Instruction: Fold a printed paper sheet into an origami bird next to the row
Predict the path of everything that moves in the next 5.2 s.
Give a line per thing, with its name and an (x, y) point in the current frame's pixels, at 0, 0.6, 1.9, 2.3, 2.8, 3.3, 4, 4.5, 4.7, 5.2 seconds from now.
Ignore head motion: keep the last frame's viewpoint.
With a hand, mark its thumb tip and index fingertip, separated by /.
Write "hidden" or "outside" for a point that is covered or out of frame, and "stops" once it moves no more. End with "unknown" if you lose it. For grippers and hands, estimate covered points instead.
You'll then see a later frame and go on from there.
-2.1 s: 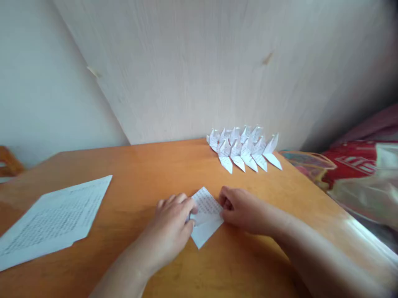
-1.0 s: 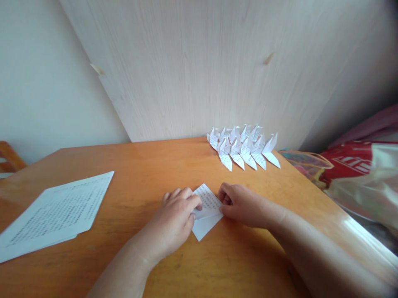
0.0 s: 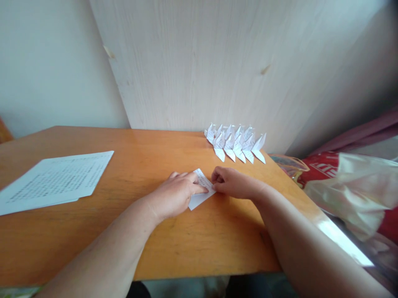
left hand: (194, 194)/(210, 197) (194, 193)/(210, 197) (196, 192)/(212, 195) (193, 191)/(209, 193) (187, 193)/(206, 190) (186, 194)/(205, 192) (187, 197)/(202, 193) stops
right hand: (218, 187)/(215, 184) (215, 188)/(222, 187) (216, 188)/(213, 186) (214, 190)/(212, 189) (215, 191)/(212, 187) (194, 195)/(208, 192) (188, 198)/(205, 198) stops

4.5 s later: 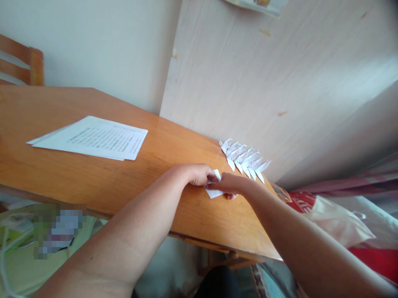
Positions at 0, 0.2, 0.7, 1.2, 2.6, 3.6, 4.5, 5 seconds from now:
left hand: (207, 188)/(216, 189) (207, 188)/(217, 189) (207, 188)/(216, 189) (206, 187)/(213, 188) (205, 187)/(218, 188) (202, 185)/(216, 189) (201, 185)/(214, 188) (206, 183)/(211, 179)
right hand: (207, 189)/(219, 192) (206, 189)/(218, 192) (207, 190)/(217, 191) (206, 190)/(217, 192) (216, 190)/(223, 190) (232, 193)/(236, 194) (220, 182)/(221, 180) (211, 187)/(214, 185)

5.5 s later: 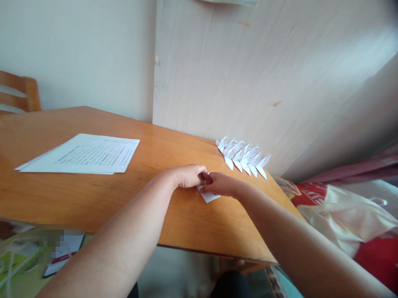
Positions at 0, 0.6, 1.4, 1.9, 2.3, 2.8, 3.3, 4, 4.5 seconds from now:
left hand: (203, 187)/(208, 182) (201, 188)/(207, 183) (202, 191)/(206, 190) (203, 190)/(206, 189) (202, 188)/(207, 189) (198, 182)/(205, 186) (202, 183)/(208, 182) (199, 186)/(207, 186) (197, 189)/(206, 185)
right hand: (204, 192)/(204, 189) (207, 192)/(206, 190) (224, 194)/(229, 193) (231, 194)/(234, 193) (230, 184)/(230, 184) (217, 174)/(212, 164) (225, 185)/(220, 185) (229, 194)/(221, 189) (228, 195)/(221, 190)

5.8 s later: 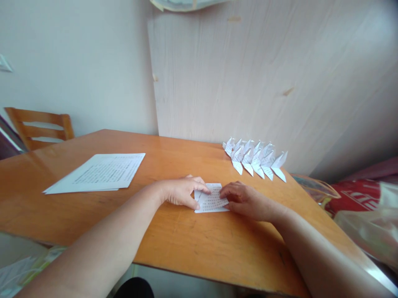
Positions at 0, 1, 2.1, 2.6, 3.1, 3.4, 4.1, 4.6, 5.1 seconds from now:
left hand: (198, 210)/(213, 195) (197, 210)/(212, 194) (195, 208)/(205, 202) stops
right hand: (230, 205)/(221, 201) (218, 192)/(222, 198) (220, 194)/(226, 197) (220, 194)/(225, 196) (216, 207)/(210, 202) (208, 209)/(210, 211) (205, 206)/(204, 210) stops

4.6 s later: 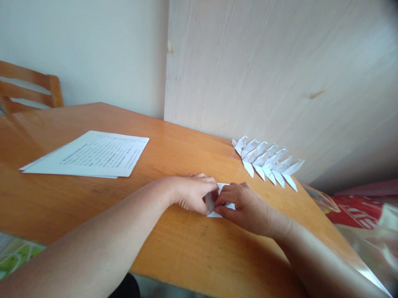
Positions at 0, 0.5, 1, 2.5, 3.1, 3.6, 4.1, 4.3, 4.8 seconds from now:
left hand: (210, 212)/(216, 203) (211, 212)/(218, 202) (210, 214)/(218, 201) (211, 214)/(217, 204) (211, 213)/(216, 203) (211, 213)/(220, 200) (212, 214)/(228, 207) stops
right hand: (220, 208)/(216, 213) (218, 209)/(219, 212) (219, 207)/(219, 210) (233, 199)/(238, 202) (231, 198)/(238, 201) (231, 198)/(235, 198) stops

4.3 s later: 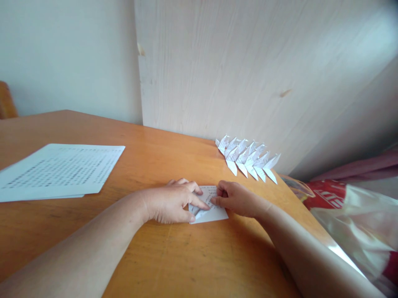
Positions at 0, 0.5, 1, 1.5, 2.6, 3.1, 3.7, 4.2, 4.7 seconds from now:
left hand: (194, 222)/(210, 212) (194, 220)/(211, 214) (194, 217)/(215, 216) (195, 210)/(214, 214) (196, 210)/(213, 215) (196, 212)/(214, 215) (195, 212)/(214, 216) (198, 214)/(213, 216) (197, 214)/(213, 215)
right hand: (214, 201)/(220, 200) (214, 201)/(220, 199) (214, 200)/(220, 199) (214, 200)/(221, 199) (225, 229)/(213, 233) (220, 233)/(204, 225) (218, 234)/(202, 223) (208, 241)/(205, 229) (200, 243)/(200, 231)

